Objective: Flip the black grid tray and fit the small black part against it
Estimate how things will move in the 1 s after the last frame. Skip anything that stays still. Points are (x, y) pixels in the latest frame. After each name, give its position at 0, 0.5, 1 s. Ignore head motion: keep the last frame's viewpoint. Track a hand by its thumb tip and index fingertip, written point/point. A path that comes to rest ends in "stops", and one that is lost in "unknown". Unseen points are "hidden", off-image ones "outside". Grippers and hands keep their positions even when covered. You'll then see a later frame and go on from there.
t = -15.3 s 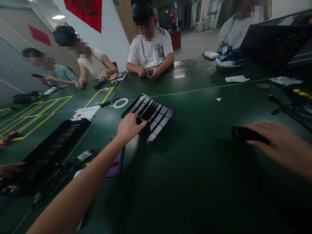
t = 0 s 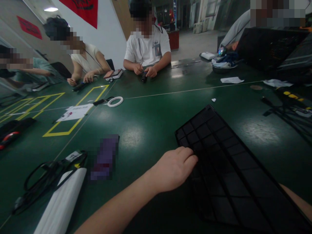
black grid tray: (232, 175) (230, 175) (175, 125)
left hand: (193, 164)/(197, 163) (199, 166)/(192, 151) (164, 131)/(158, 125)

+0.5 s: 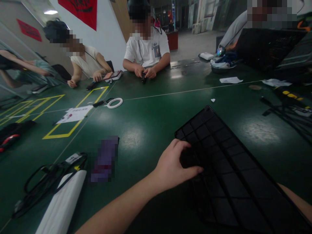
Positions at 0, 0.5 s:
black grid tray: (230, 175) (175, 126)
left hand: (199, 167)/(192, 152) (163, 132)/(158, 126)

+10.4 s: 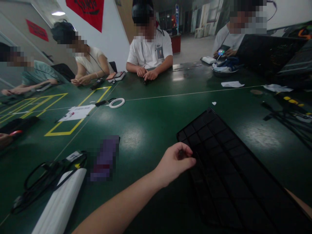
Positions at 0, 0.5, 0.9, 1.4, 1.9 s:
black grid tray: (233, 179) (195, 143) (147, 116) (147, 117) (149, 116)
left hand: (196, 161)/(192, 153) (179, 144)/(171, 135) (145, 118)/(138, 120) (126, 112)/(121, 114) (145, 119)/(139, 118)

